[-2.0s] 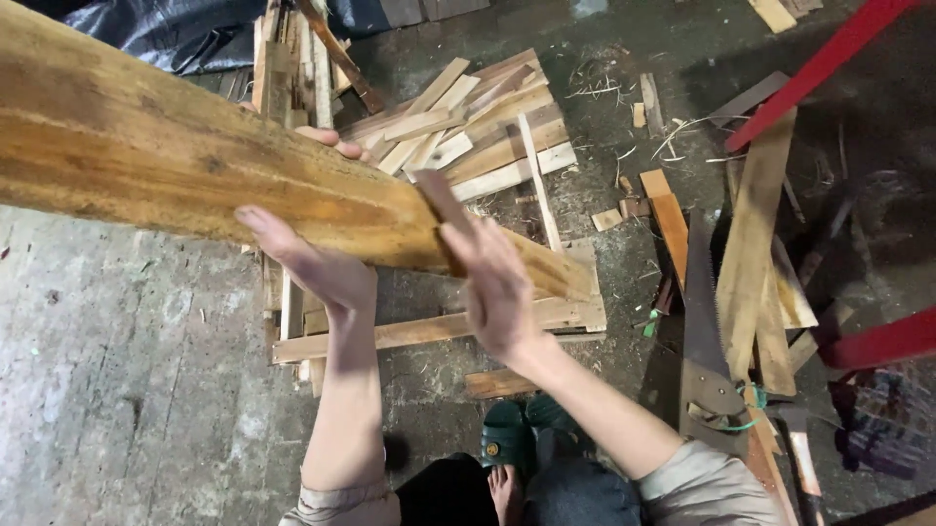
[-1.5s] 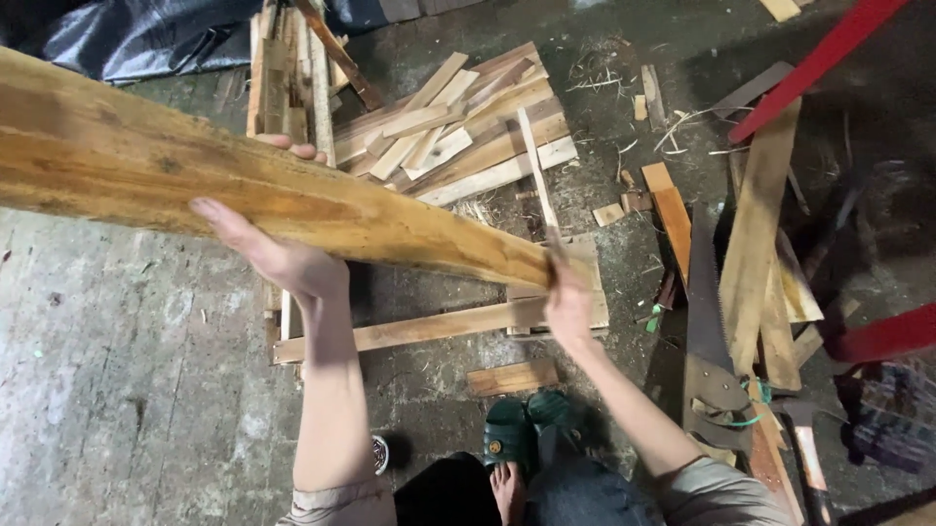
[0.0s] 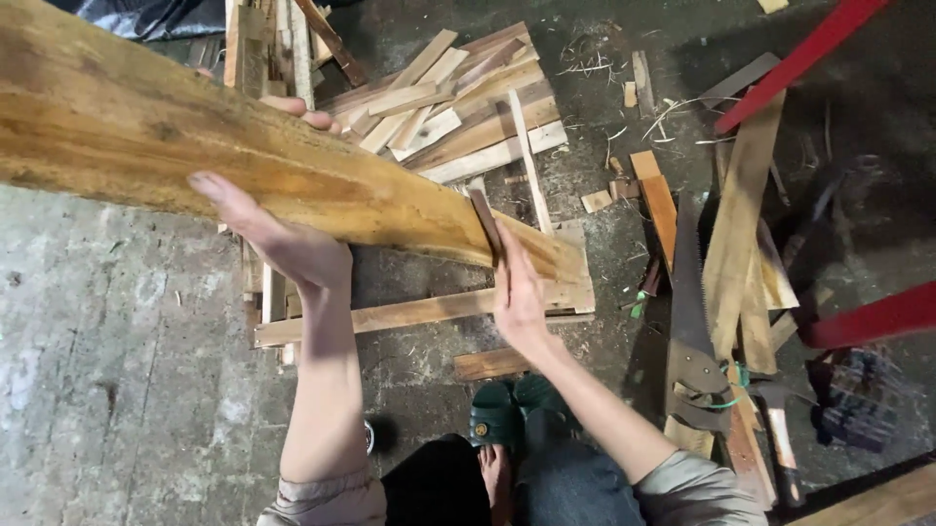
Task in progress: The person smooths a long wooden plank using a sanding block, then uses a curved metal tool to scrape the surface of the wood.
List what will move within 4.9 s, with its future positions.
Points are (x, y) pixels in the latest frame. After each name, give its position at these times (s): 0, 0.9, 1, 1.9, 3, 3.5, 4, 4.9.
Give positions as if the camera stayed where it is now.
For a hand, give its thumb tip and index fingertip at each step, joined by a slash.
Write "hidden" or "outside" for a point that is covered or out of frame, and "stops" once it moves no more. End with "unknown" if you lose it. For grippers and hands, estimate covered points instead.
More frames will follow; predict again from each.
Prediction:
long yellow-brown wooden plank: (278, 168) (262, 166) (267, 165) (492, 112) (195, 131) (388, 118) (400, 120) (311, 128)
brown sanding block: (486, 222) (519, 237) (559, 260) (540, 228) (550, 243) (569, 256) (583, 214) (520, 229)
left hand: (208, 197)/(291, 111) (272, 179)/(291, 126) (295, 168)/(310, 117) (456, 218)/(431, 112) (359, 157)/(303, 80) (466, 171)/(355, 113) (449, 121)/(467, 146) (375, 129)/(355, 122)
right hand: (507, 255)/(503, 220) (522, 283)/(535, 248) (554, 298)/(568, 258) (523, 294)/(536, 225) (529, 230)/(537, 228) (556, 241)/(559, 235) (610, 226)/(596, 212) (524, 262)/(545, 207)

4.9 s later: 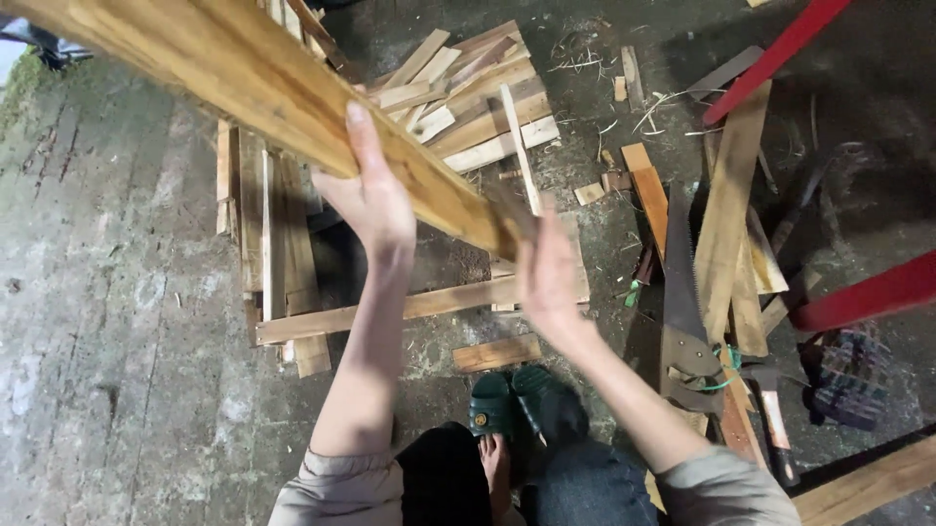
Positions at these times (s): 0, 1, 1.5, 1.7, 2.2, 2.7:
long yellow-brown wooden plank: (307, 110) (293, 107) (404, 177) (412, 178) (452, 218) (429, 229)
brown sanding block: (512, 212) (467, 185) (591, 285) (616, 309) (611, 298) (611, 298)
left hand: (369, 109)/(350, 104) (363, 123)/(312, 103) (317, 116)/(306, 94) (351, 126)/(284, 155) (367, 184)/(322, 187) (368, 212)/(302, 231)
right hand: (517, 243)/(535, 188) (485, 240)/(472, 201) (610, 325)/(617, 282) (606, 345)/(613, 306) (882, 519)/(877, 506) (728, 434)/(757, 431)

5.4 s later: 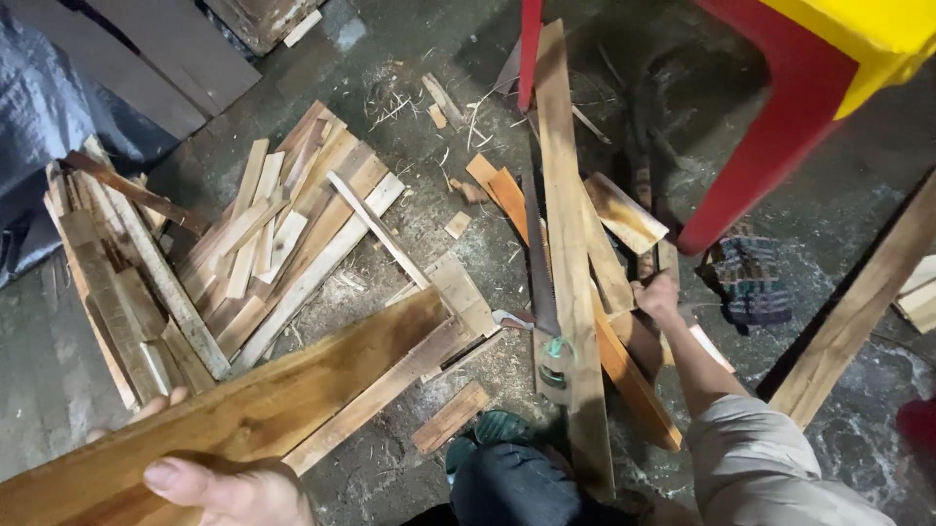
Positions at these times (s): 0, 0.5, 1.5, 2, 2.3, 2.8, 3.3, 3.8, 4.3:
long yellow-brown wooden plank: (241, 416) (209, 456) outside (83, 525) outside outside (104, 523) outside (54, 465)
curved billhook with long wooden handle: (645, 241) (670, 225) (659, 312) (675, 367) (693, 377) (738, 349) (767, 364) (727, 423) hidden
hand saw: (544, 300) (544, 300) (544, 300) (544, 300) (544, 300) (545, 318) (583, 322) (581, 304) (581, 304)
long pale wooden board: (570, 256) (570, 256) (570, 256) (570, 256) (570, 256) (561, 274) (590, 279) (602, 266) (602, 266)
orange wooden slat: (578, 307) (578, 307) (578, 307) (578, 307) (578, 307) (578, 307) (585, 308) (555, 270) (555, 270)
left hand: (154, 481)/(95, 437) (169, 484)/(102, 463) (148, 471)/(101, 480) (154, 485)/(126, 469) (157, 492)/(125, 481) (155, 491)/(105, 493) (160, 492)/(101, 499) (160, 489)/(158, 472) (140, 434)/(126, 425)
right hand: (633, 283)/(656, 274) (673, 269)/(692, 256) (691, 400)/(712, 385) (740, 441)/(749, 413) (748, 441)/(760, 412) (897, 419)/(802, 357) (922, 452)/(871, 381) (863, 507)/(822, 443) unknown

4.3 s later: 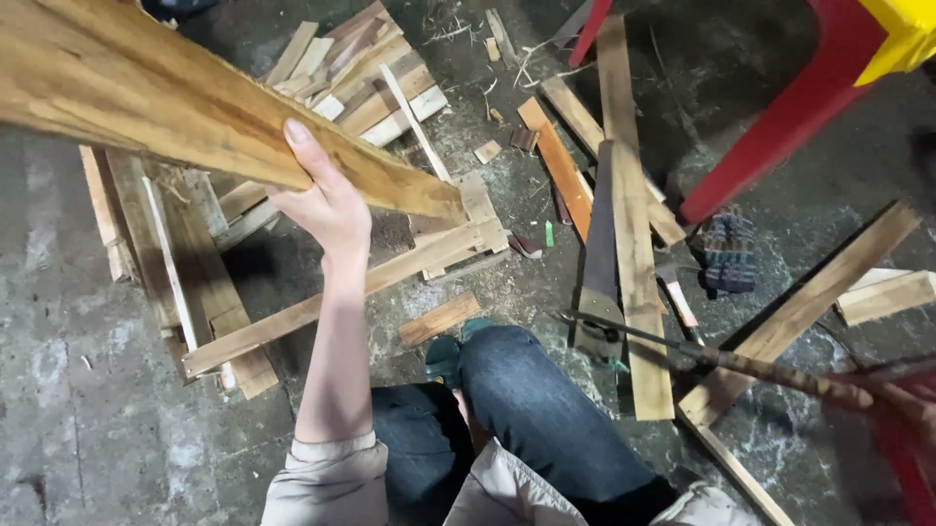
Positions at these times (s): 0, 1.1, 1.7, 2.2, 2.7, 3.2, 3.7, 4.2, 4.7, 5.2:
long yellow-brown wooden plank: (227, 124) outside (80, 84) (72, 58) (66, 129) (56, 128) (61, 146) (77, 165) (41, 124) outside
curved billhook with long wooden handle: hidden (464, 207) (470, 262) (488, 260) (492, 267) (495, 272) (497, 275) (497, 279) (482, 278) (462, 295)
left hand: (298, 131)/(284, 121) outside outside outside outside outside outside outside (14, 83)/outside (20, 79)/outside

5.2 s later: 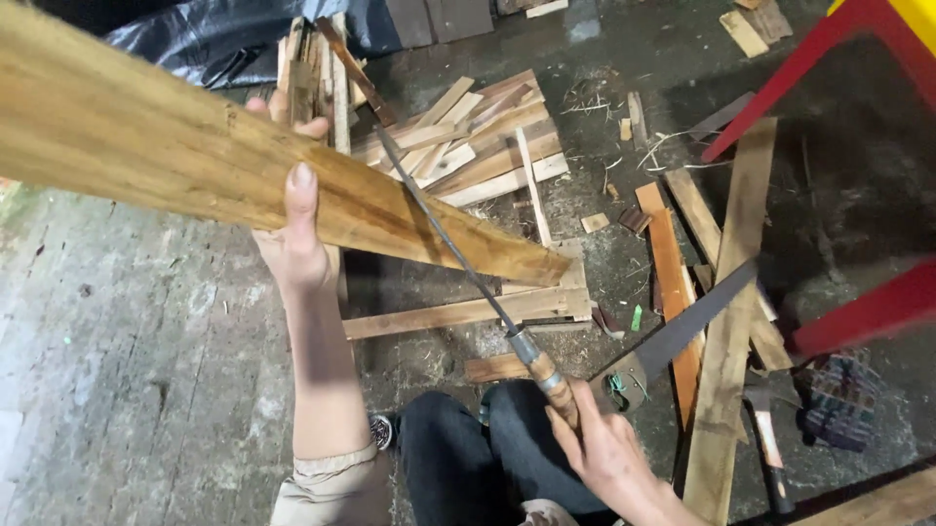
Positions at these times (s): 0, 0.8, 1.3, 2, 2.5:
long yellow-brown wooden plank: (271, 175) (278, 180) (289, 179) (308, 171) (305, 184)
curved billhook with long wooden handle: (535, 361) (539, 344) (541, 339) (515, 344) (516, 337)
left hand: (305, 174)/(250, 109) (304, 179)/(251, 110) (304, 173)/(247, 101) (325, 165)/(268, 95) (320, 188)/(266, 115)
right hand: (553, 417)/(560, 393) (558, 402)/(570, 368) (556, 390)/(565, 379) (542, 387)/(548, 371) (538, 390)/(549, 361)

